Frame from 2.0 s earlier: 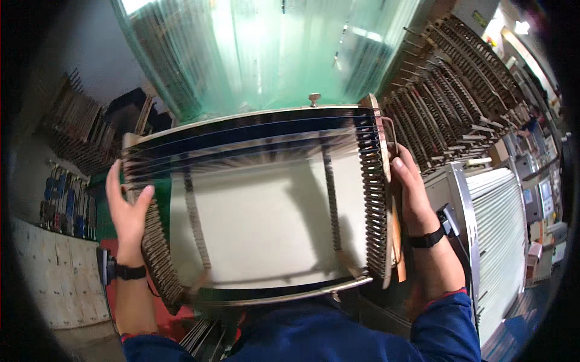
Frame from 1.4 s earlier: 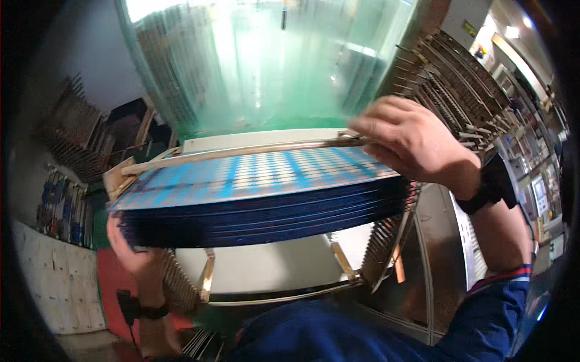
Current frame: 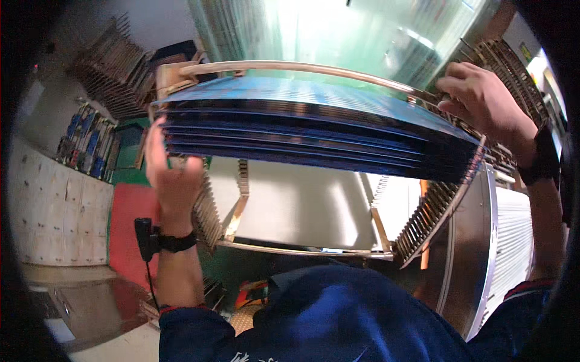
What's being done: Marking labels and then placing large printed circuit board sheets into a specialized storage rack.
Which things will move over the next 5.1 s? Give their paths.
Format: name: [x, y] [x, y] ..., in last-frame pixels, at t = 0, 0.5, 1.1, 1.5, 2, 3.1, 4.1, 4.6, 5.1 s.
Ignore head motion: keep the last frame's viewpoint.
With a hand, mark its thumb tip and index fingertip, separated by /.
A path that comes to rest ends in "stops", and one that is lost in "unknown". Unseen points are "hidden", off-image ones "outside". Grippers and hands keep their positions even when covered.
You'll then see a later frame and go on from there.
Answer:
slotted metal PCB rack: [313, 172] [305, 167] [318, 170] [321, 169] [322, 171] [328, 152] [341, 155] stops
left hand: [191, 146]/[162, 118] [207, 154]/[162, 121] [184, 155]/[153, 126] [172, 153]/[152, 130] [173, 154]/[148, 128] [222, 110]/[220, 87] [227, 101]/[211, 85] unknown
right hand: [444, 103]/[445, 88] [441, 88]/[437, 90] [447, 107]/[447, 83] [475, 190]/[489, 160] [448, 193]/[472, 161] [486, 221]/[498, 212] [482, 218]/[495, 210] [479, 214]/[492, 207] [486, 229]/[490, 217]

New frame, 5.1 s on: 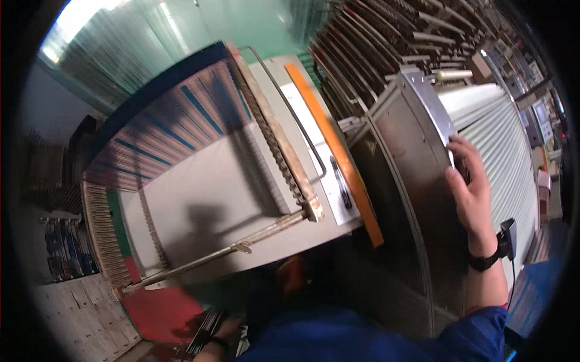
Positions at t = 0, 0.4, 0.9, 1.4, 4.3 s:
left hand: [244, 312]/[242, 311] [241, 333]/[247, 335] [252, 298]/[251, 290] [82, 294]/[67, 265] [104, 315]/[101, 292]
right hand: [455, 177]/[456, 154] [459, 173]/[458, 153] [462, 176]/[468, 155] [522, 233]/[534, 218] unknown

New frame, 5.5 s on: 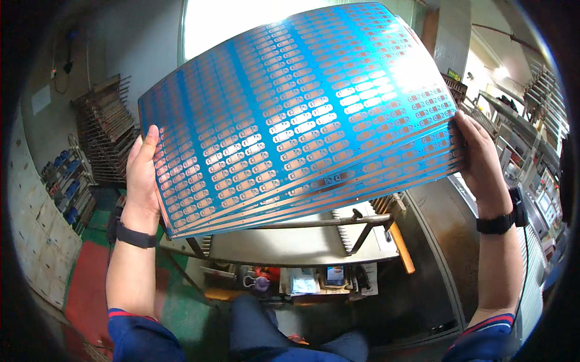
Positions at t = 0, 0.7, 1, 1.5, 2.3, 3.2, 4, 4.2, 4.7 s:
bunch of blue and copper PCB sheets: [299, 122] [305, 87] [298, 85] [274, 94] [278, 99] [282, 106] [279, 113] [283, 114] [276, 108]
left hand: [154, 125]/[169, 124] [146, 61]/[157, 60] [182, 65]/[192, 68] [185, 89]/[189, 91] stops
right hand: [460, 116]/[449, 119] [448, 114]/[447, 94] [413, 112]/[413, 105] [367, 111]/[368, 109] [357, 124]/[365, 121] [360, 128]/[364, 124] [354, 135]/[361, 134] [359, 131]/[364, 130] [364, 136]/[366, 131]

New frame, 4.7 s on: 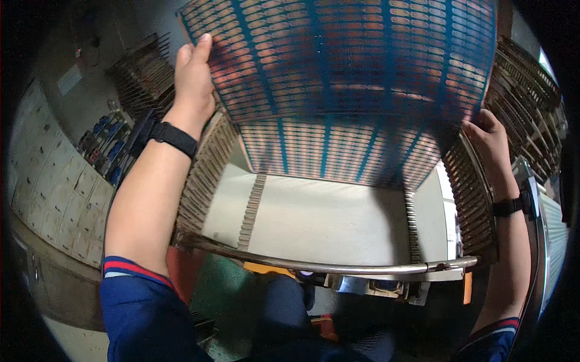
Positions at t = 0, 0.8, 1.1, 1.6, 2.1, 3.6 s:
bunch of blue and copper PCB sheets: [349, 59] [349, 72] [355, 64] [352, 67] [351, 77] [434, 172]
left hand: [203, 36]/[215, 38] [205, 36]/[216, 41] [209, 30]/[222, 32] [208, 29]/[218, 32] [202, 33]/[214, 36] [405, 238]/[393, 221]
right hand: [463, 120]/[464, 113] [456, 119]/[461, 108] [467, 121]/[465, 118] [475, 113]/[470, 111] [460, 112]/[459, 112] unknown

